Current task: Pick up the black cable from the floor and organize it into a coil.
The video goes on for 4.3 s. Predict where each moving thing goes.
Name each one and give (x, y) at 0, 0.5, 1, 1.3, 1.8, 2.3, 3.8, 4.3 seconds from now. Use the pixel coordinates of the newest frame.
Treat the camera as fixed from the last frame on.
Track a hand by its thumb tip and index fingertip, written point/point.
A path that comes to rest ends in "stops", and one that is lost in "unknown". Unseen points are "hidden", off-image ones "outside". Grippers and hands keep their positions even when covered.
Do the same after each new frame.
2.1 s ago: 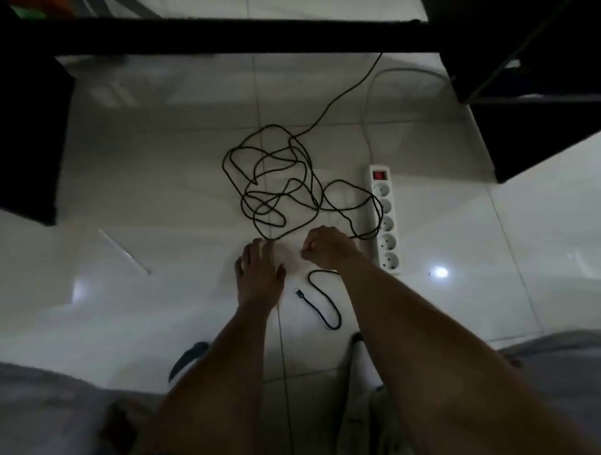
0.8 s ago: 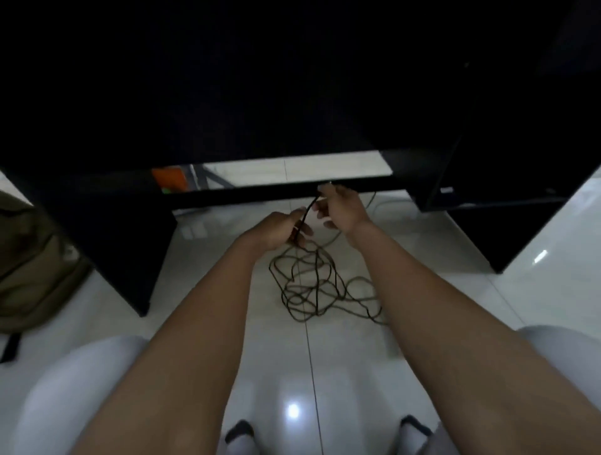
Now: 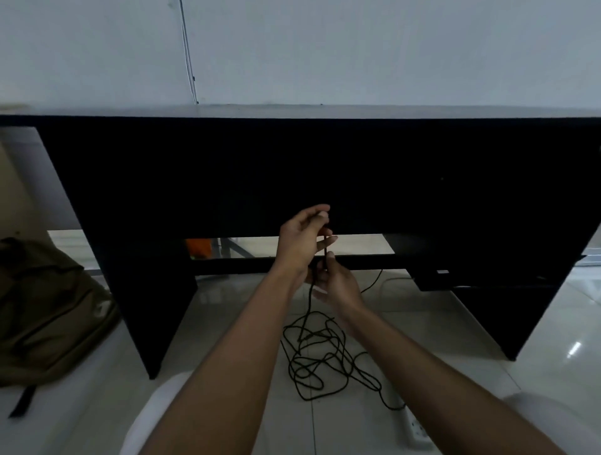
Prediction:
long black cable: (315, 338) (322, 330) (306, 329) (327, 327) (328, 339) (328, 341) (324, 330) (318, 330)
left hand: (322, 217)/(330, 211) (313, 209)/(339, 216) (275, 205)/(292, 229) (236, 204)/(257, 222) (298, 236)/(306, 246) (329, 263)/(325, 277) (319, 242)/(326, 252) (286, 224)/(295, 237)
right hand: (330, 255)/(316, 271) (342, 237)/(326, 249) (300, 245)/(297, 273) (327, 263)/(328, 281) (320, 236)/(313, 255) (343, 237)/(335, 261) (321, 251)/(318, 257) (314, 279)/(296, 290)

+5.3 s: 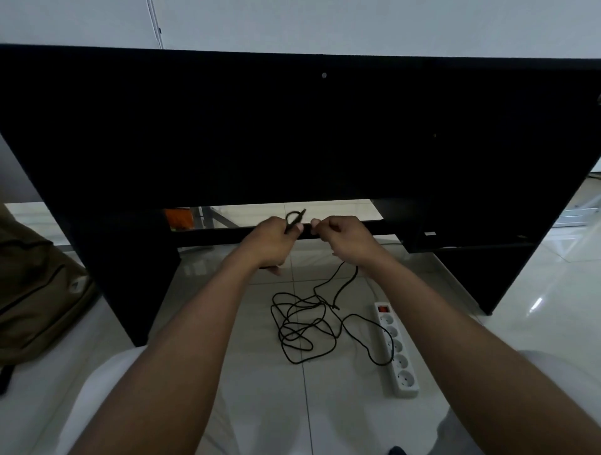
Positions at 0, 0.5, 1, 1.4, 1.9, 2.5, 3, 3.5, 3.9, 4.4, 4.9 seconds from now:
long black cable: (315, 300) (304, 301) (317, 300) (309, 300) (315, 300) (317, 297) (315, 300) (315, 302) (307, 306) (310, 309) (300, 311)
left hand: (300, 223)/(294, 238) (297, 195)/(299, 223) (300, 196)/(303, 220) (296, 196)/(299, 219) (286, 202)/(289, 223) (291, 207)/(285, 220) (302, 198)/(302, 216) (319, 217)/(303, 190) (316, 241)/(295, 189) (316, 258)/(300, 262) (302, 246)/(287, 247)
right hand: (313, 220)/(311, 233) (299, 223)/(290, 227) (293, 222)/(295, 264) (290, 238)/(291, 267) (317, 237)/(314, 255) (317, 222)/(311, 221) (300, 220)/(297, 220) (299, 205)/(286, 218) (304, 212)/(288, 234) (354, 204)/(344, 218) (312, 217)/(319, 243)

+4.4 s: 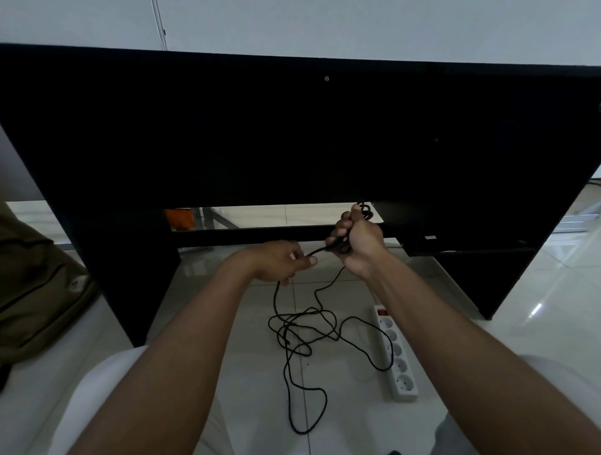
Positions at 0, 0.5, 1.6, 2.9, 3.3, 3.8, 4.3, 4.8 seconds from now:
long black cable: (310, 311) (300, 313) (330, 260) (333, 269) (316, 276) (341, 231) (333, 220) (337, 243)
left hand: (317, 261)/(301, 264) (302, 248)/(288, 248) (293, 201)/(291, 208) (322, 270)/(301, 225) (316, 278)/(303, 227) (285, 226)/(275, 223) (312, 219)/(313, 222) (312, 227)/(301, 251)
right hand: (355, 207)/(345, 221) (313, 219)/(319, 245) (319, 203)/(323, 240) (321, 206)/(319, 243) (296, 232)/(297, 253) (328, 225)/(343, 253) (309, 209)/(309, 216) (349, 185)/(340, 216)

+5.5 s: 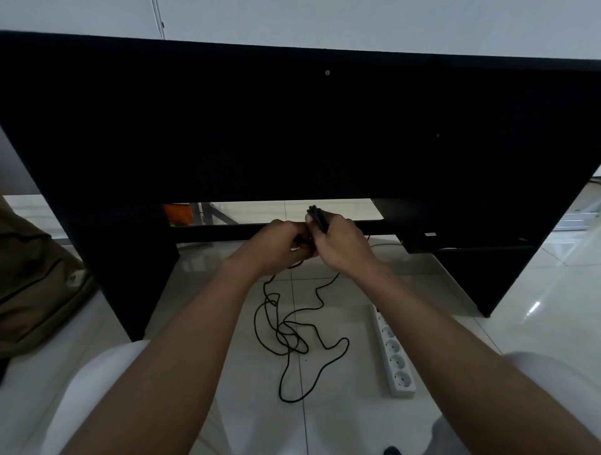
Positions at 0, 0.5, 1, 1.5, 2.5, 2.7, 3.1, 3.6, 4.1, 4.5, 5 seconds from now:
long black cable: (319, 221) (336, 218) (327, 209) (337, 233) (321, 218) (345, 206) (331, 206) (340, 201) (348, 242) (313, 224) (333, 220)
left hand: (314, 251)/(312, 247) (285, 209)/(278, 217) (297, 198)/(296, 215) (311, 212)/(301, 240) (317, 246)/(304, 237) (294, 205)/(283, 209) (301, 197)/(298, 206) (315, 212)/(306, 228) (314, 240)/(280, 253) (312, 256)/(290, 248) (282, 207)/(275, 211)
right hand: (308, 217)/(308, 228) (314, 216)/(348, 237) (311, 196)/(306, 202) (357, 177)/(338, 203) (305, 209)/(316, 239) (309, 203)/(347, 224) (310, 195)/(320, 231) (321, 189)/(322, 219) (328, 185)/(343, 210) (299, 220)/(305, 237) (309, 222)/(337, 236)

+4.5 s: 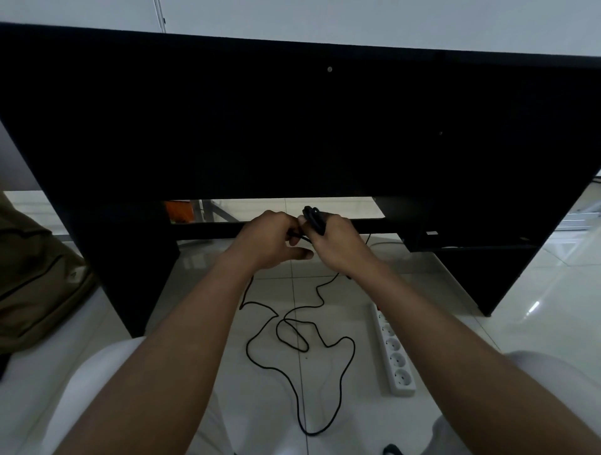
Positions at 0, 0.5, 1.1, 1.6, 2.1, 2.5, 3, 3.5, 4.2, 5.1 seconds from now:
long black cable: (315, 221) (335, 217) (330, 210) (355, 230) (323, 222) (333, 211) (353, 198) (341, 200) (345, 202) (327, 231)
left hand: (313, 254)/(291, 245) (283, 204)/(276, 209) (308, 212)/(307, 223) (303, 231)/(289, 243) (313, 256)/(303, 223) (306, 223)/(288, 204) (292, 187)/(290, 196) (317, 209)/(317, 218) (322, 248)/(296, 247) (301, 251)/(280, 227)
right hand: (301, 217)/(307, 234) (310, 220)/(338, 234) (309, 200)/(311, 217) (349, 180)/(354, 200) (306, 218)/(305, 234) (309, 206)/(327, 230) (335, 184)/(339, 219) (320, 188)/(317, 213) (317, 199)/(329, 224) (310, 241)/(327, 229)

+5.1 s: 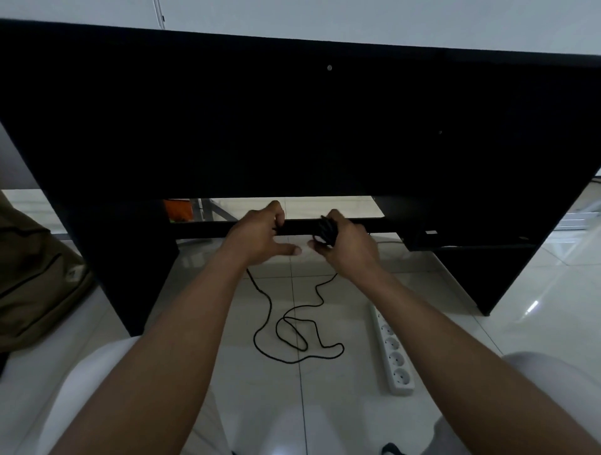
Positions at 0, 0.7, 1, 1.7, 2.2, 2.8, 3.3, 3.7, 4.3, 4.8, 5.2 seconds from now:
long black cable: (327, 230) (327, 212) (331, 212) (353, 198) (326, 217) (341, 220) (331, 205) (348, 197) (346, 198) (320, 215) (328, 210)
left hand: (300, 250)/(279, 226) (306, 201)/(309, 197) (317, 214)/(313, 228) (317, 246)/(293, 251) (324, 262)/(317, 219) (284, 204)/(281, 204) (302, 208)/(305, 210) (319, 215)/(310, 229) (312, 232)/(300, 247) (302, 217)/(306, 235) (311, 203)/(311, 203)
right hand: (309, 240)/(326, 228) (305, 202)/(301, 209) (310, 196)/(311, 215) (323, 193)/(339, 213) (307, 206)/(304, 229) (321, 222)/(343, 233) (310, 197)/(310, 206) (332, 182)/(329, 210) (322, 194)/(337, 212) (301, 216)/(314, 222) (309, 214)/(319, 221)

